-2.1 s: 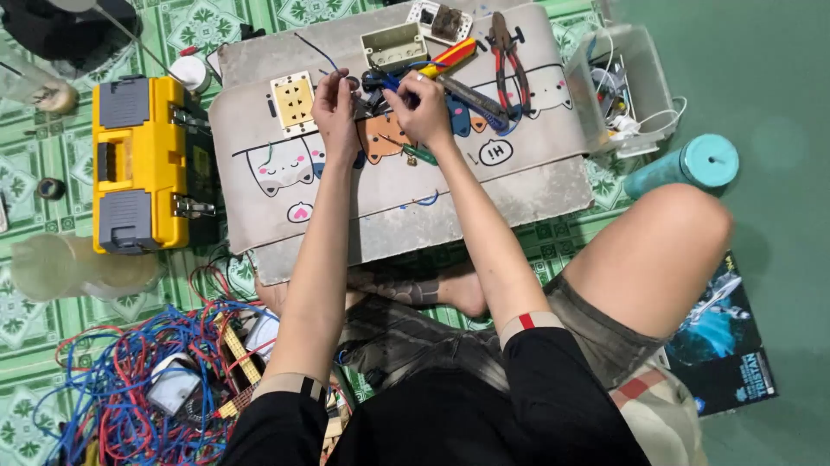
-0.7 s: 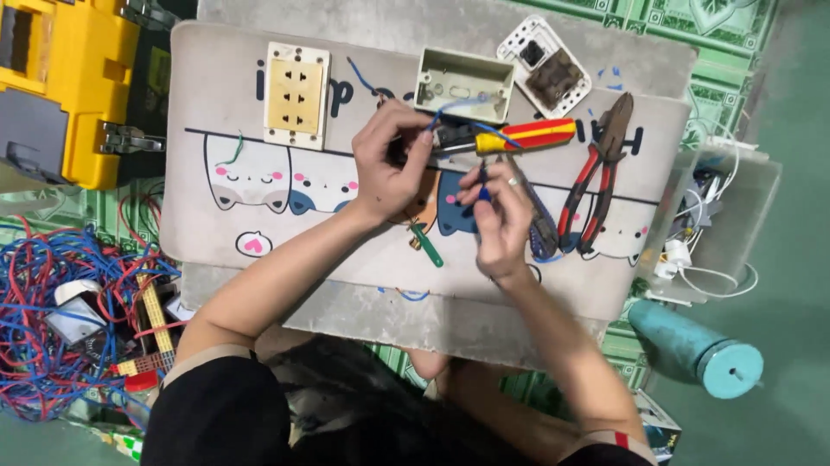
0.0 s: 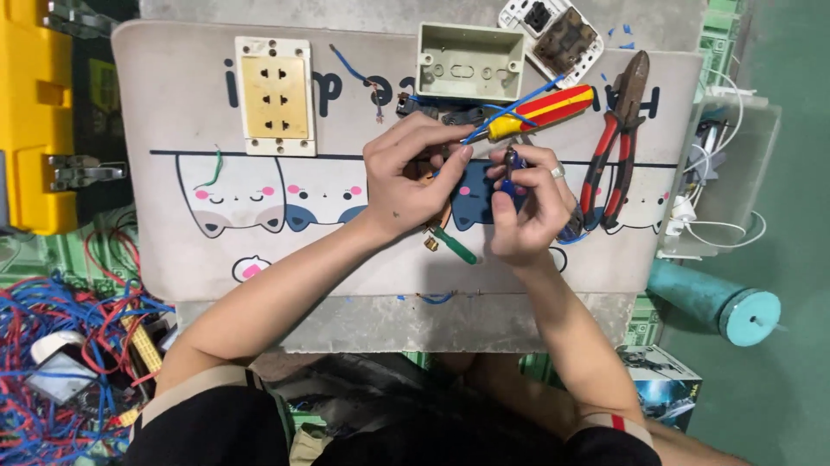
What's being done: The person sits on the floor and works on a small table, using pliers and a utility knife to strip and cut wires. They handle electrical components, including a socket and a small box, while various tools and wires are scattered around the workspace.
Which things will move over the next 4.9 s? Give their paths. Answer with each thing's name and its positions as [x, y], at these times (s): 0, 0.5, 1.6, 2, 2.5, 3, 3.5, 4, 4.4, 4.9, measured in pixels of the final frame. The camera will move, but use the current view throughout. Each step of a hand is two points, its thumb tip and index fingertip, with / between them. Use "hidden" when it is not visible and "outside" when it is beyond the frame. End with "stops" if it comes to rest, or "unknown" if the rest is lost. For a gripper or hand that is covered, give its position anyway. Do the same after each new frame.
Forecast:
short blue wire: [512, 107] [484, 83] [493, 81] [479, 75] [461, 90] [446, 105] [448, 95] [428, 94] [431, 94] [430, 101]
blue-handled wire cutters: [512, 175] [507, 167] [502, 168] [508, 168] [511, 162] [498, 169] [495, 176] [535, 180] [540, 173] [534, 182]
left hand: [469, 142]/[472, 124] [469, 146]/[465, 121] [464, 138]/[466, 120] [443, 132]/[452, 115] [445, 137]/[454, 129] [451, 155]/[456, 139] [464, 166]/[461, 136] [457, 163]/[464, 124] [458, 161]/[464, 122] [470, 179]/[461, 131]
right hand: [495, 189]/[497, 185] [487, 165]/[522, 145] [478, 162]/[507, 153] [489, 167]/[522, 156] [494, 164]/[524, 144] [480, 173]/[513, 153] [474, 174]/[501, 143] [522, 179]/[553, 149] [541, 172]/[555, 157] [526, 188]/[548, 157]

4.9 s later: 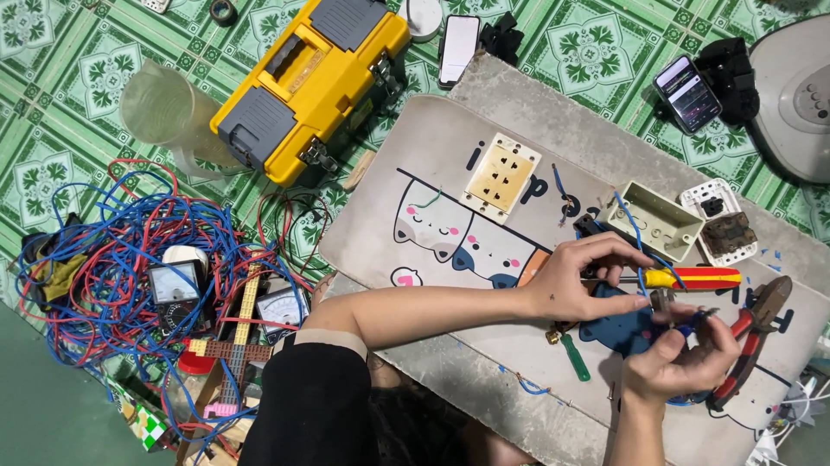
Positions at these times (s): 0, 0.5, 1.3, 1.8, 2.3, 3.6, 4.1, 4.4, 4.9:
short blue wire: [637, 233] [639, 229] [642, 221] [635, 223] [636, 215] [639, 206] [617, 200] [611, 217] [648, 220]
blue-handled wire cutters: [686, 330] [679, 324] [688, 320] [682, 321] [678, 318] [677, 311] [637, 300] [637, 306] [619, 318]
left hand: [643, 300]/[651, 263] [644, 311]/[654, 257] [639, 293]/[653, 250] [642, 295]/[655, 252] [650, 286]/[664, 263] [647, 276]/[663, 259] [629, 257]/[652, 245] [619, 269]/[640, 253] [652, 289]/[678, 274]
right hand: [682, 331]/[704, 317] [675, 325]/[702, 308] [677, 320]/[701, 305] [669, 321]/[698, 305] [658, 316]/[695, 299] [658, 306]/[687, 289] [624, 308]/[653, 293] [628, 304]/[662, 292] [601, 305]/[638, 298]

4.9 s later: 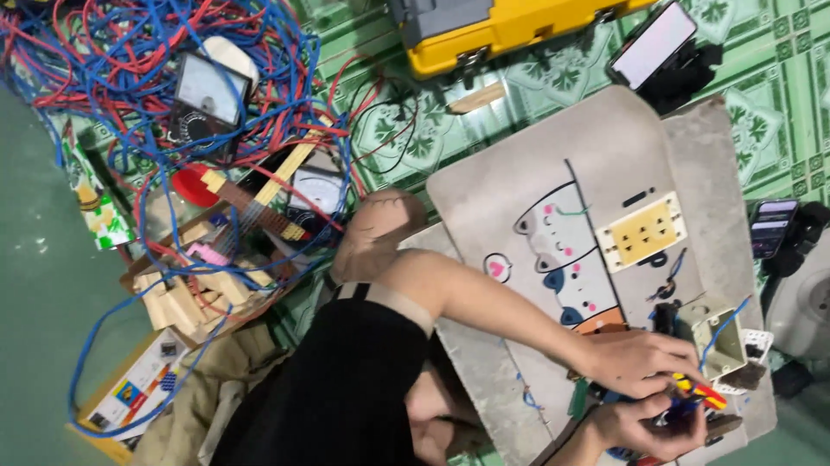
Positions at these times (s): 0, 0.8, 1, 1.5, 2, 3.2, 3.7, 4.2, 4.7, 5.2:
short blue wire: [717, 331] hidden hidden hidden hidden outside [802, 354] [807, 364] [809, 379] [783, 370]
blue-handled wire cutters: [677, 412] [677, 429] [683, 442] outside [671, 430] [715, 436] [724, 422] [716, 405] [727, 415] [751, 435]
right hand: [674, 397]/[700, 405] [684, 431]/[679, 428] [691, 428]/[681, 431] outside/[691, 454] [662, 428]/[692, 422] [712, 427]/[743, 430] [718, 415]/[744, 413] [711, 402]/[731, 400] [726, 410]/[741, 406] [745, 425]/[764, 428]

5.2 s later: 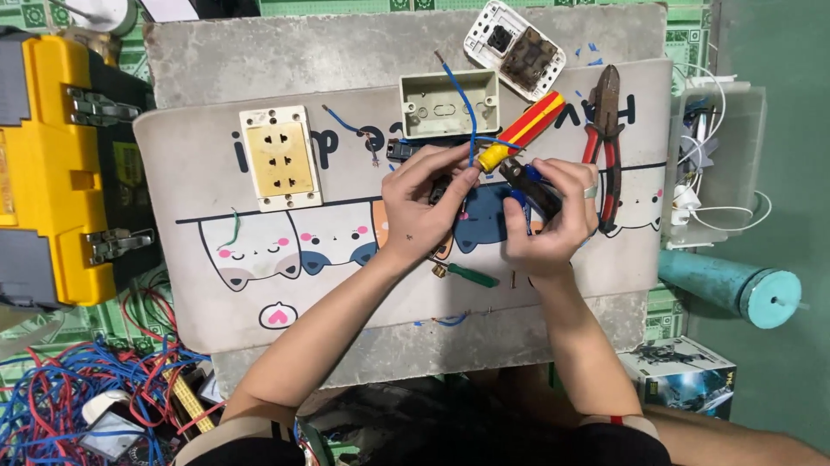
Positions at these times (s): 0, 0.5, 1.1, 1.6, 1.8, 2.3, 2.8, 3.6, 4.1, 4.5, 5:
short blue wire: [469, 110] [514, 127] [516, 126] [512, 133] [529, 141] [536, 147] [527, 170] [525, 173] [528, 176] [516, 175] [520, 173]
blue-handled wire cutters: [527, 190] [525, 189] [514, 193] [509, 193] [508, 193] [512, 194] [507, 197] stops
left hand: [475, 167]/[470, 144] [484, 172]/[474, 152] [485, 179]/[481, 160] [487, 178]/[481, 163] [486, 177]/[482, 166] [483, 173]/[482, 165] [470, 169]/[468, 171] [468, 166]/[465, 169] [473, 167]/[468, 161] [494, 193]/[458, 201] [482, 191]/[469, 190]
right hand: [505, 197]/[534, 163] [500, 193]/[528, 165] [491, 196]/[518, 164] [493, 195]/[511, 166] [495, 197]/[510, 168] [499, 198]/[514, 166] [494, 204]/[508, 174] [487, 207]/[503, 177] [486, 201]/[499, 173] [499, 206]/[498, 181] [492, 205]/[497, 178]

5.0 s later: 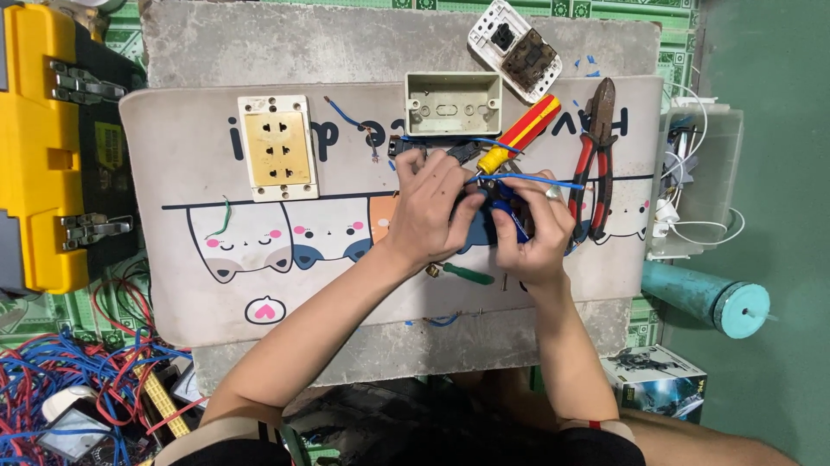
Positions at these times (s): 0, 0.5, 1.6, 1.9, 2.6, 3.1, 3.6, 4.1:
short blue wire: [523, 177] [515, 177] [524, 160] [519, 180] [506, 169] [500, 184] [500, 187] [502, 174]
left hand: [485, 193]/[471, 192] [492, 210]/[441, 225] [478, 189]/[477, 176] [467, 178]/[473, 177] [490, 203]/[439, 224] [485, 194]/[436, 226] [488, 194]/[435, 228] [459, 195]/[446, 211]
right hand: [494, 208]/[499, 182] [498, 217]/[484, 198] [504, 202]/[498, 182] [493, 203]/[495, 183] [506, 214]/[485, 200] [503, 212]/[485, 195] [503, 210]/[486, 196] [515, 199]/[501, 179]

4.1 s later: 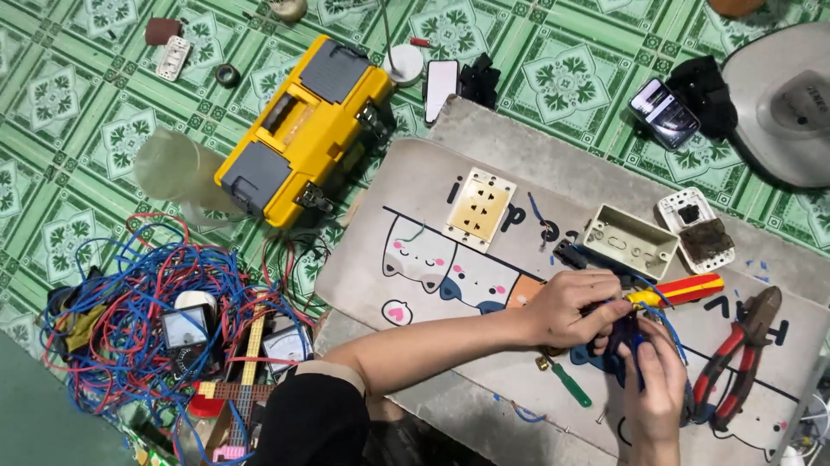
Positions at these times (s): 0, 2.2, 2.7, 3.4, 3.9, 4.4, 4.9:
short blue wire: [663, 311] hidden hidden [630, 276] [630, 276] [630, 276] [634, 271]
blue-handled wire cutters: [629, 343] hidden hidden [672, 308] [644, 342] [657, 329] [657, 329]
yellow utility knife: hidden outside [272, 459] [303, 347] [568, 321] [781, 340] [753, 334]
left hand: [628, 304]/[602, 314] outside [263, 462]/[264, 446] [340, 390]/[339, 403] [583, 380]/[556, 387] [685, 316]/[711, 321] [635, 280]/[634, 277]

